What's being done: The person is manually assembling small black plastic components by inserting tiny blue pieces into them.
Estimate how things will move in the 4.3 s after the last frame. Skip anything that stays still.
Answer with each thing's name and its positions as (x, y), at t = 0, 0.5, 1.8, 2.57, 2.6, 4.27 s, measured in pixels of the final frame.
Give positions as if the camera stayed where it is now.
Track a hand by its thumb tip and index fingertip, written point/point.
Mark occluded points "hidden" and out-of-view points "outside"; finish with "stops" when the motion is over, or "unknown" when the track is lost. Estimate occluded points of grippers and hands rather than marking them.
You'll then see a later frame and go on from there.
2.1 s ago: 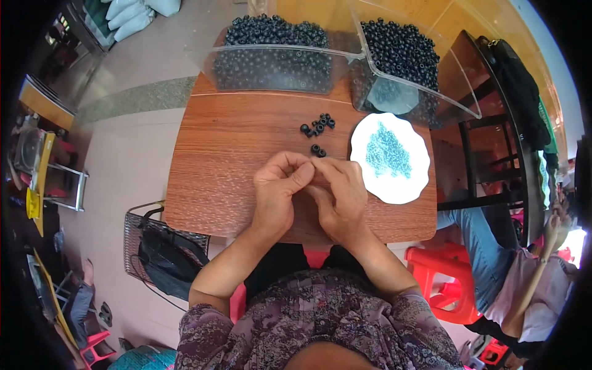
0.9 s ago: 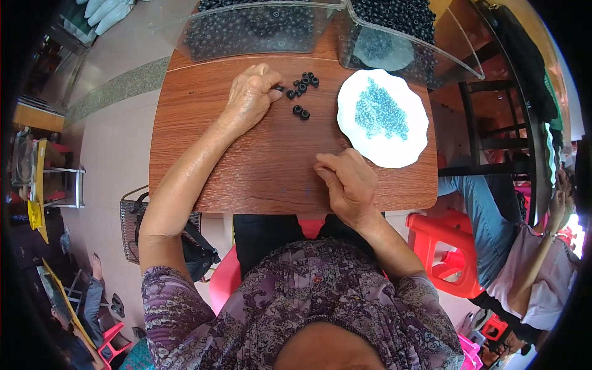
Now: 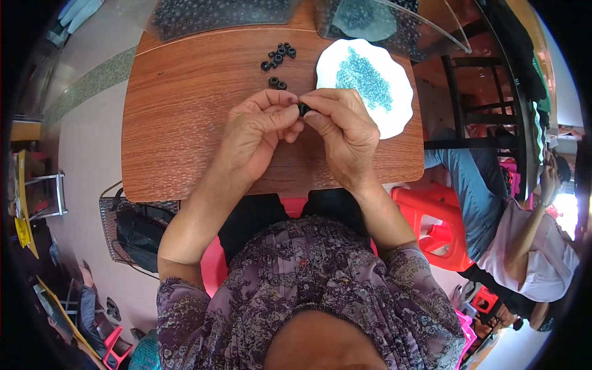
black plastic round shell: (302, 109) (301, 118) (296, 130) (300, 121) (300, 121) (288, 107)
tiny blue spring: hidden hidden (364, 108) (307, 120) (304, 120) hidden
left hand: (292, 108)/(294, 98) (294, 116)/(302, 106) (293, 132)/(296, 123) (292, 124)/(296, 115) (292, 124)/(296, 116) (273, 110)/(281, 107)
right hand: (310, 115)/(309, 99) (310, 122)/(307, 109) (370, 114)/(368, 105) (317, 121)/(317, 113) (314, 122)/(314, 115) (286, 68)/(278, 62)

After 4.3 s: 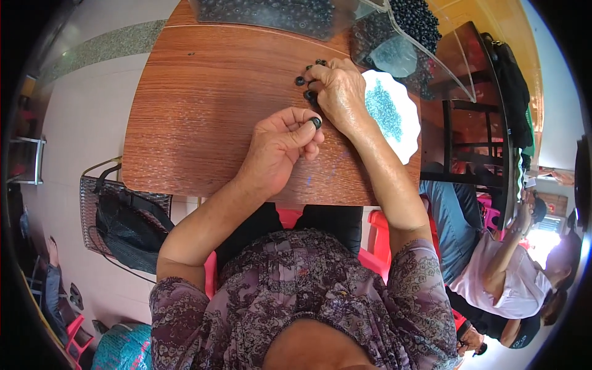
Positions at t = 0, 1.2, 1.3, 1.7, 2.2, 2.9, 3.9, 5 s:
left hand: (310, 123)/(315, 121) (310, 123)/(316, 118) (311, 123)/(317, 119) (314, 128)/(319, 122) (316, 131)/(318, 122) (313, 126)/(315, 117) (303, 118)/(311, 113) outside
right hand: (316, 83)/(311, 75) (332, 125)/(334, 111) (332, 126)/(335, 112) (329, 131)/(332, 118) (329, 131)/(330, 123) (319, 135)/(325, 117) (314, 123)/(319, 112) (372, 159)/(379, 146)

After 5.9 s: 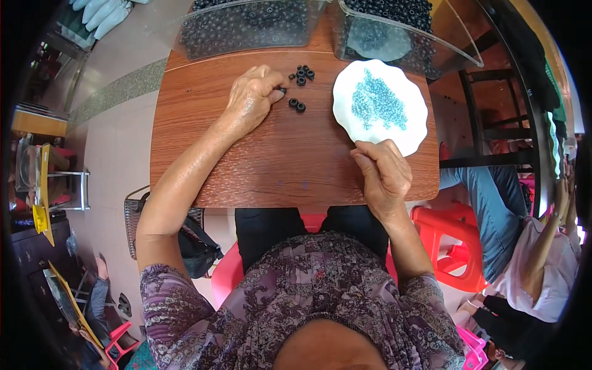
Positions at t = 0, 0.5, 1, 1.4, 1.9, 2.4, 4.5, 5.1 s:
black plastic round shell: (282, 91) (313, 127) (315, 134) (315, 140) (314, 147) (311, 149) (313, 144) (301, 135)
tiny blue spring: hidden hidden hidden hidden hidden (383, 132) (317, 145) hidden
left hand: (279, 92)/(284, 82) (308, 128)/(313, 113) (307, 129)/(314, 122) (311, 136)/(319, 132) (310, 146)/(316, 142) (306, 147)/(313, 143) (308, 145)/(315, 138) (294, 133)/(304, 127)
right hand: (359, 151)/(362, 143) (330, 136)/(331, 118) (326, 144)/(325, 130) (324, 155)/(318, 137) (384, 135)/(376, 127) (393, 135)/(390, 127) (328, 149)/(327, 142) (315, 148)/(309, 141)

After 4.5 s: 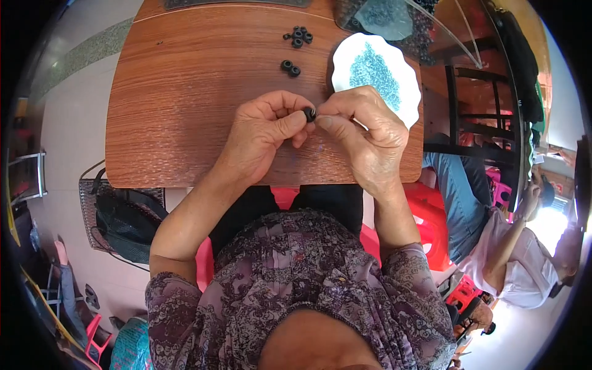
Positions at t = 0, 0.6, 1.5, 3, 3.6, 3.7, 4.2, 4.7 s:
black plastic round shell: (309, 114) (297, 103) stops
small black plastic plunger: (286, 36) (286, 36) hidden (307, 100) (309, 100) (308, 100) (304, 96) hidden
left hand: (304, 115)/(310, 108) (289, 100)/(299, 94) (283, 96)/(296, 96) (288, 102)/(296, 93) (293, 105)/(297, 96) (291, 106)/(296, 95) (290, 97)/(294, 92) (283, 100)/(291, 97)
right hand: (327, 121)/(330, 114) (311, 120)/(309, 111) (286, 33)/(276, 30) (311, 107)/(315, 90) (314, 103)/(314, 93) (310, 105)/(312, 92) (304, 107)/(309, 89) (302, 105)/(305, 90)

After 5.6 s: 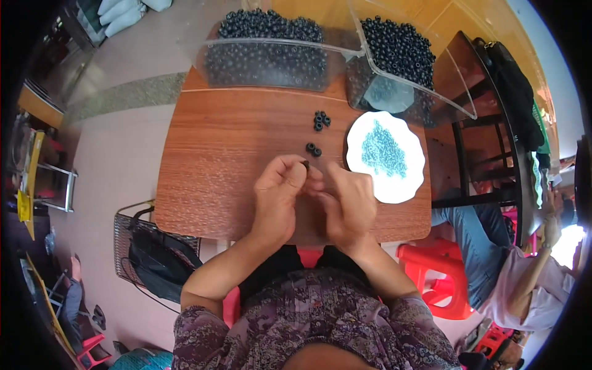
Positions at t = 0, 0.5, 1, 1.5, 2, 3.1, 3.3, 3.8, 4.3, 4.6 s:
black plastic round shell: (311, 147) (311, 147) (311, 147) (302, 141) (330, 186) (324, 185) (323, 185) (321, 184) (318, 181) (315, 178)
tiny blue spring: hidden hidden hidden hidden hidden (346, 181) (337, 185) (330, 184) stops
left hand: (297, 162)/(306, 162) outside (295, 144)/(306, 130) (297, 147)/(305, 137) (323, 185)/(332, 179) (320, 185)/(328, 177) (321, 186)/(329, 175) (321, 189)/(322, 174) (313, 179)/(322, 171) (313, 179)/(322, 173)
right hand: (326, 193)/(330, 168) (400, 182)/(404, 174) (387, 177)/(386, 170) (396, 178)/(399, 172) (388, 174)/(384, 167) (351, 183)/(355, 178) (341, 189)/(345, 184) (335, 189)/(339, 184) stops

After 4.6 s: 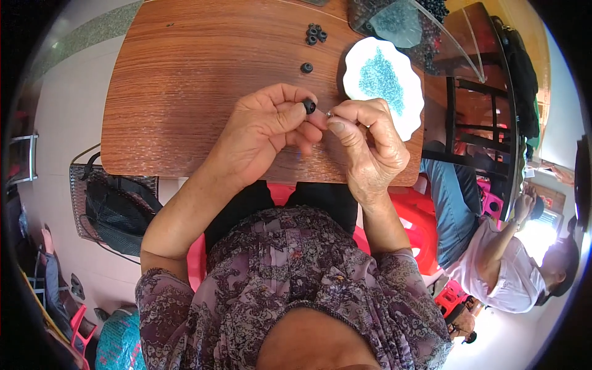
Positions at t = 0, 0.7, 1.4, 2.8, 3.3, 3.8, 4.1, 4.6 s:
black plastic round shell: (308, 106) (313, 111) (299, 97) hidden (295, 97) (295, 92) (296, 93) (301, 99)
small black plastic plunger: hidden hidden hidden hidden (324, 33) (314, 88) (308, 98) (309, 99)
left hand: (304, 107)/(316, 101) (309, 114)/(314, 105) (291, 95)/(300, 91) unknown
right hand: (332, 121)/(340, 116) (320, 120)/(330, 113) (338, 23)/(335, 15) (330, 28)/(324, 19) (330, 38)/(327, 28) (318, 94)/(315, 80) (312, 105)/(310, 93) (313, 105)/(314, 97)

